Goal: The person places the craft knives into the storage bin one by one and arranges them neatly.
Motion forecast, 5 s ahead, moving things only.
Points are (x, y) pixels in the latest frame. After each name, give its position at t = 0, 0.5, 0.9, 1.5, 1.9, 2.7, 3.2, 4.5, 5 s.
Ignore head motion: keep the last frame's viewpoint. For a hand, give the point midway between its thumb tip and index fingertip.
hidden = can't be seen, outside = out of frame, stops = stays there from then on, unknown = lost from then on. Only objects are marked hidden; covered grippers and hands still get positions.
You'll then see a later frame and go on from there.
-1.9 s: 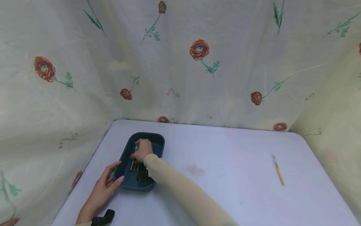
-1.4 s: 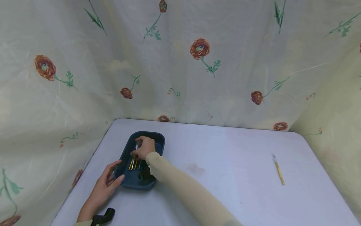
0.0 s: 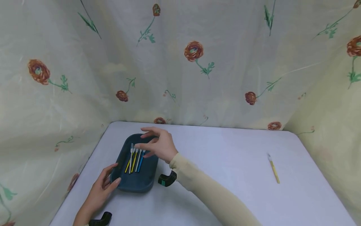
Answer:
right hand: (146, 136) (161, 136) (176, 142) (199, 151) (216, 158) (248, 166) (263, 164) (268, 158) (267, 160)

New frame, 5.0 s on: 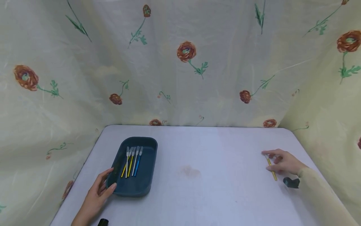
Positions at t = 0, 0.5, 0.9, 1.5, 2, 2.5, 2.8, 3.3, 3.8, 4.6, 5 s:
gold craft knife with clear cap: (271, 166) (272, 166) (273, 165) (273, 164) (272, 165) (265, 164) (259, 163) (248, 160) (228, 157) (203, 151) (189, 152)
right hand: (263, 158) (265, 157) (265, 157) (267, 157) (265, 157) (259, 155) (253, 155) (242, 152) (225, 150) (203, 145) (190, 145)

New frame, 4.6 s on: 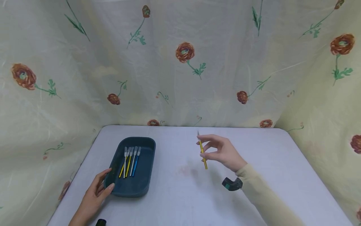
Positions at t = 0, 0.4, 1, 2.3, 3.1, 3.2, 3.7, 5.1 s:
gold craft knife with clear cap: (202, 150) (188, 151) (158, 161) (136, 152) (130, 156) (129, 156) (130, 158) hidden
right hand: (202, 145) (189, 145) (160, 153) (140, 146) (135, 150) stops

